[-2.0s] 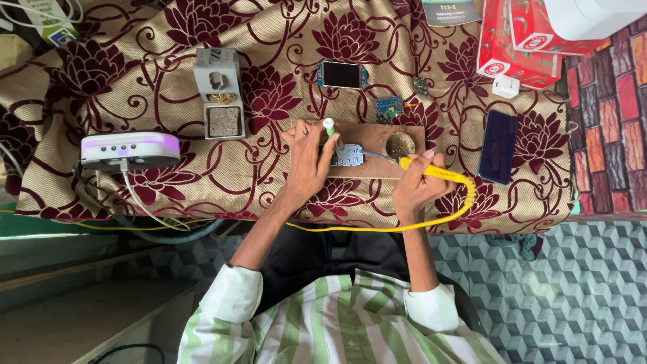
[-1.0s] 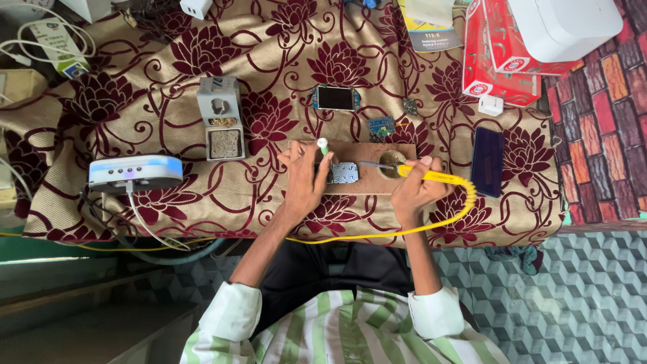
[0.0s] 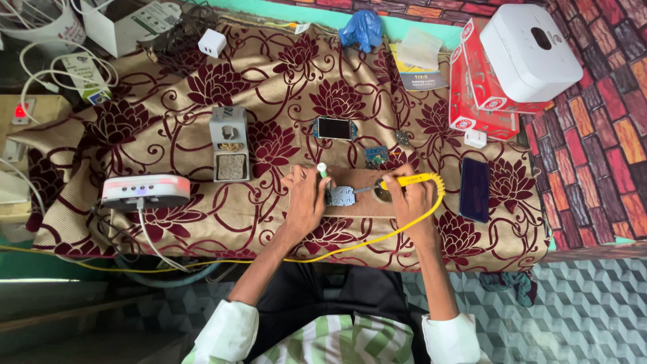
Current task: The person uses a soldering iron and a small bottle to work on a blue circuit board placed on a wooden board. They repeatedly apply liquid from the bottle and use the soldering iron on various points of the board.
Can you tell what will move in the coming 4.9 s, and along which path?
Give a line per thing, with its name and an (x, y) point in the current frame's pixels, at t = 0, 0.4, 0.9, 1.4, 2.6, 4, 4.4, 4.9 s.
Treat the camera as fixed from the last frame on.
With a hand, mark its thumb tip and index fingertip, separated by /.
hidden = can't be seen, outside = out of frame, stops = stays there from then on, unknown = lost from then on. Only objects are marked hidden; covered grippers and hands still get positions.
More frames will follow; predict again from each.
yellow soldering iron: (396, 182) (396, 185) (396, 206) (397, 199) (401, 209) (410, 215) stops
right hand: (387, 176)/(391, 180) (385, 184)/(390, 184) (392, 202)/(395, 207) (390, 193)/(395, 206) (401, 201)/(404, 220) (426, 212)/(416, 217) stops

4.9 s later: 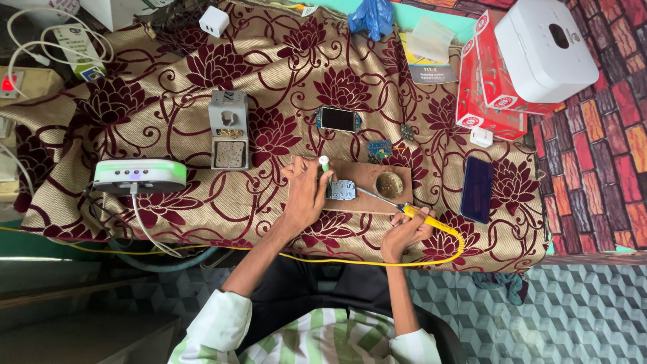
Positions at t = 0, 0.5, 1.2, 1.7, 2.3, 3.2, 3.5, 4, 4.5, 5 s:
yellow soldering iron: (410, 211) (409, 211) (390, 193) (383, 196) (439, 249) (422, 218) (428, 224) (400, 216) (401, 218) (402, 212)
slim green bottle with white cap: (325, 165) (324, 164) (325, 164) (320, 160) (318, 160) (314, 162) stops
left hand: (330, 172)/(330, 170) (329, 171)/(328, 168) (329, 172)/(330, 167) (324, 165)/(324, 165) (324, 166)/(319, 167) (317, 165)/(319, 169) stops
right hand: (427, 208)/(416, 216) (422, 207)/(410, 217) (385, 183)/(392, 198) (373, 185)/(379, 196) (448, 254)/(445, 249) (423, 217)/(418, 216) (449, 226)/(432, 223) (414, 216)/(403, 213) (412, 217)/(406, 219) (419, 208)/(405, 213)

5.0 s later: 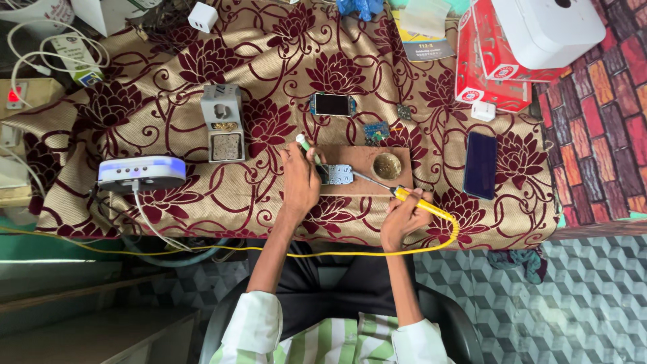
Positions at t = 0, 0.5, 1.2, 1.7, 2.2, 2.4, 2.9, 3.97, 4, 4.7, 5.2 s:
yellow soldering iron: (403, 194) (391, 184) (393, 171) (393, 170) (393, 175) (414, 187) (400, 208) (404, 188) (401, 184) (419, 207) (405, 233)
right hand: (419, 189)/(406, 195) (393, 173)/(391, 188) (390, 164)/(396, 177) (386, 157)/(396, 174) (383, 164)/(386, 171) (411, 185)/(415, 181) (397, 207)/(403, 200) (396, 183)/(399, 187) (397, 179)/(400, 184) (417, 213)/(426, 202) (405, 237)/(411, 227)

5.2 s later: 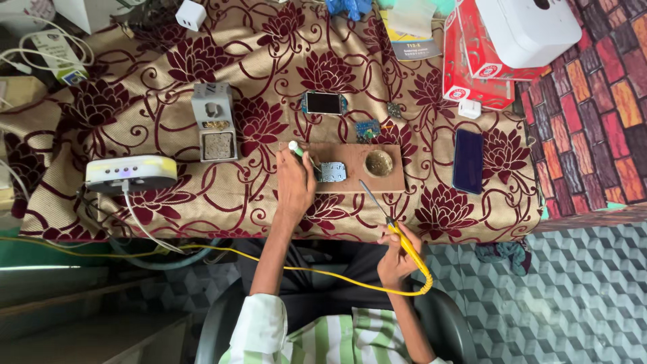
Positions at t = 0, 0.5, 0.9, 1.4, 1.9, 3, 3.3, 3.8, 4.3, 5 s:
yellow soldering iron: (395, 231) (409, 218) (403, 188) (405, 190) (403, 192) (407, 192) (414, 196) (411, 192) (404, 187) (399, 197)
slim green bottle with white cap: (298, 152) (301, 152) (300, 151) (302, 156) (302, 157) (310, 163) (304, 159) (304, 158) (307, 160) (305, 164)
left hand: (307, 154)/(305, 152) (310, 156)/(303, 156) (309, 154)/(303, 157) (311, 160)/(307, 161) (311, 159)/(306, 159) (318, 164)/(310, 166) (310, 164)/(306, 169) stops
right hand: (395, 235)/(401, 225) (418, 222)/(413, 215) (420, 185)/(403, 187) (419, 185)/(408, 188) (417, 186)/(408, 190) (419, 189)/(410, 185) (431, 196)/(416, 194) (426, 190)/(408, 194) (421, 182)/(402, 184) (414, 192)/(401, 194)

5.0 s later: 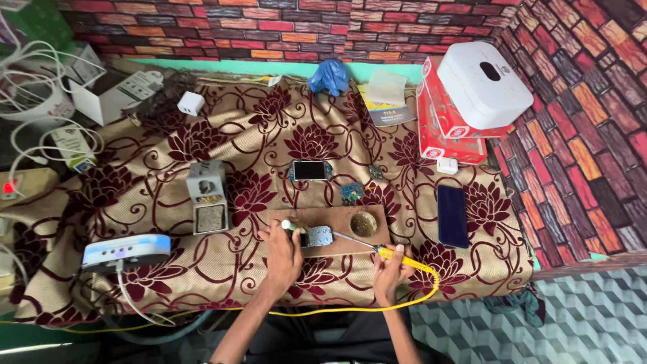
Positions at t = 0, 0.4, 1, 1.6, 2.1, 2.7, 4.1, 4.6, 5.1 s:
yellow soldering iron: (387, 253) (385, 252) (383, 250) (377, 236) (360, 223) (352, 223) (385, 246) (395, 266) (390, 281)
slim green bottle with white cap: (290, 226) (289, 226) (290, 225) (292, 222) (291, 218) (294, 220) (290, 235) (310, 239) (320, 252)
blue phone circuit board with keypad and screen: (311, 238) (311, 238) (311, 238) (311, 238) (310, 232) (313, 232) (325, 247) (320, 241) (315, 235)
left hand: (297, 229)/(294, 228) (296, 230)/(294, 228) (296, 229)/(293, 227) (297, 225)/(292, 224) (298, 226)/(292, 226) (299, 229)/(294, 228) (296, 248)/(292, 234) (311, 252)/(304, 237) (312, 259)/(310, 239)
right hand: (400, 247)/(389, 249) (398, 246)/(386, 248) (397, 243)/(385, 247) (377, 226)/(380, 241) (349, 212)/(362, 228) (342, 210)/(351, 226) (390, 241)/(393, 247) (405, 268)/(399, 266) (401, 280)/(395, 275)

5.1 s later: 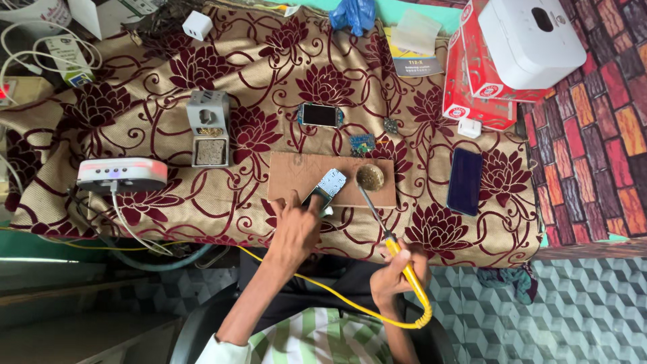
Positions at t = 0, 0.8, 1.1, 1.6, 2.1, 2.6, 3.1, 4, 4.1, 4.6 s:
yellow soldering iron: (394, 249) (400, 243) (397, 233) (399, 214) (395, 207) (387, 214) (382, 213) (375, 212) (378, 220) (394, 212)
slim green bottle with white cap: (326, 211) (304, 203) (264, 174) (284, 156) (308, 159) (310, 159) (311, 164) (303, 153) stops
left hand: (316, 218)/(316, 197) (289, 199)/(292, 171) (280, 166)/(259, 151) (291, 162)/(298, 155) (312, 165)/(316, 162) (311, 163)/(318, 159) (314, 168)/(319, 161) (306, 160)/(307, 162) (308, 162)/(308, 160) (311, 162)/(309, 166)
right hand: (406, 249)/(400, 243) (408, 253)/(407, 238) (398, 242)/(406, 228) (396, 221)/(406, 211) (396, 213)/(398, 202) (394, 217)/(393, 207) (391, 216)/(388, 208) (373, 213)/(376, 211) (375, 221)/(383, 219) (408, 212)/(404, 214)

